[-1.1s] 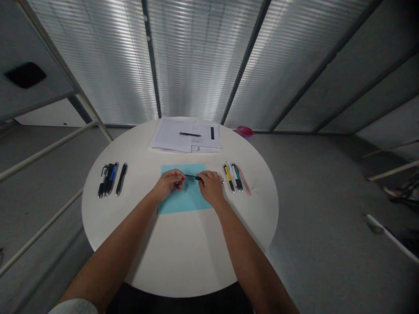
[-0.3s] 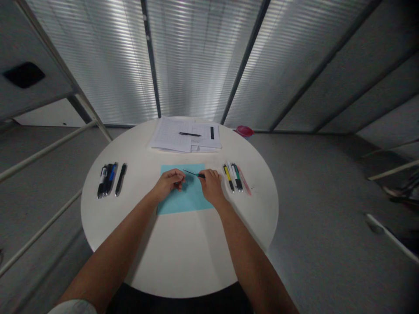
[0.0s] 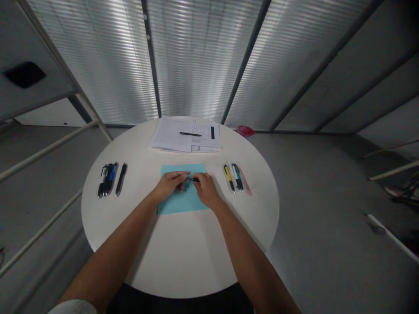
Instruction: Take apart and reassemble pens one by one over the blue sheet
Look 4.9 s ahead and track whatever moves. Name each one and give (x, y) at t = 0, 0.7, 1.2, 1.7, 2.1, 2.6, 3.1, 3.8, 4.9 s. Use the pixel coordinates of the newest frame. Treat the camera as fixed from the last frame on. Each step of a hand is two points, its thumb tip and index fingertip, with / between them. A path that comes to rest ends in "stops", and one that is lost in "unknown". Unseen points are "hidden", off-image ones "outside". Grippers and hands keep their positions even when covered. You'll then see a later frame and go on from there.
green pen with black grip: (198, 180) (202, 179) (199, 179) (198, 180) (197, 178) (208, 170) (204, 176) (202, 178) (198, 179)
left hand: (187, 176)/(191, 174) (184, 172)/(186, 174) (181, 170)/(183, 172) (181, 170)/(182, 172) (187, 177)/(190, 173) (173, 171)/(176, 167) (178, 176)/(178, 171) (179, 175)/(179, 174) (178, 168)/(178, 170)
right hand: (194, 181)/(192, 179) (194, 179)/(194, 174) (195, 178)/(190, 174) (195, 178)/(189, 174) (193, 178)/(190, 174) (207, 172)/(204, 166) (200, 174)/(197, 169) (197, 175)/(194, 171) (195, 178)/(189, 170)

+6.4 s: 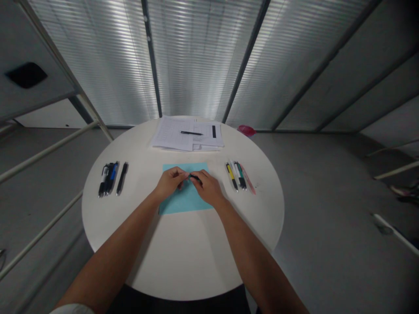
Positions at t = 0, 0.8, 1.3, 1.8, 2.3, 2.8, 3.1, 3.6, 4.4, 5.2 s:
silver pen tip: hidden hidden hidden hidden hidden (180, 175) (181, 174) (187, 172) stops
left hand: (189, 174)/(186, 178) (189, 175)/(187, 175) (190, 177)/(188, 176) (190, 178)/(187, 176) (175, 172)/(174, 161) (179, 178)/(182, 172) (182, 176)/(183, 174) (187, 173)/(189, 170) stops

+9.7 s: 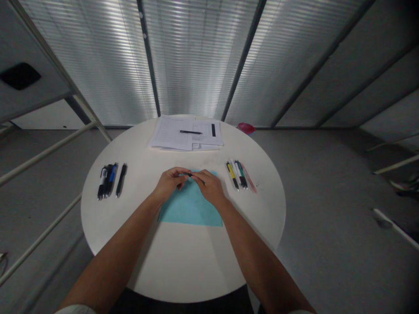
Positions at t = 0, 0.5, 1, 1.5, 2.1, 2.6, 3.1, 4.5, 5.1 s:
green pen with black grip: (198, 179) (198, 179) (197, 178) (194, 177) (195, 178) (194, 176) (193, 175) (199, 170) (212, 169)
silver pen tip: (187, 174) (186, 173) (184, 172) (183, 172) (183, 171) (181, 170) (180, 167) (181, 168) hidden
left hand: (189, 177)/(190, 172) (188, 174)/(186, 173) (186, 173)/(187, 170) (185, 171)/(184, 172) (184, 171)/(185, 170) (183, 170)/(184, 168) (181, 168)/(183, 166) (182, 168)/(182, 167) (176, 174)/(180, 171)
right hand: (194, 178)/(190, 174) (194, 180)/(193, 175) (193, 180)/(193, 174) (195, 177)/(191, 177) (193, 179)/(194, 173) (195, 177)/(193, 178) (196, 177)/(192, 176) (215, 162)/(205, 167) (231, 161)/(214, 170)

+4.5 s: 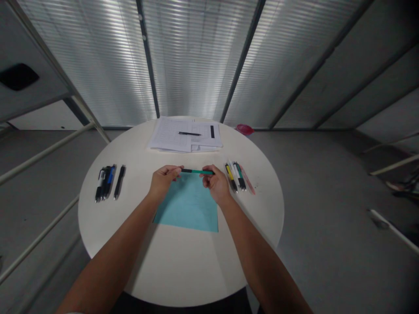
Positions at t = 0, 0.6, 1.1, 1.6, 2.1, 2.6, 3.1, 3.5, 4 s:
green pen with black grip: (198, 172) (211, 171) (210, 176) (210, 177) (211, 178) (214, 177) (215, 177) (223, 174) hidden
left hand: (181, 170)/(181, 169) (174, 176)/(178, 173) stops
right hand: (213, 164)/(204, 169) (229, 163)/(213, 172) (219, 163)/(205, 171) unknown

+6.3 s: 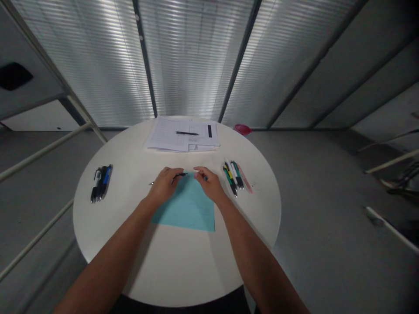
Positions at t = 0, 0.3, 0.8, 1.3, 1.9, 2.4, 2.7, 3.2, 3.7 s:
black pen: (169, 178) (187, 179) (189, 166) stops
left hand: (179, 176)/(183, 171) (187, 182)/(189, 176) (172, 166)/(172, 169) stops
right hand: (196, 174)/(193, 170) (193, 177)/(192, 178) (207, 165)/(205, 167) stops

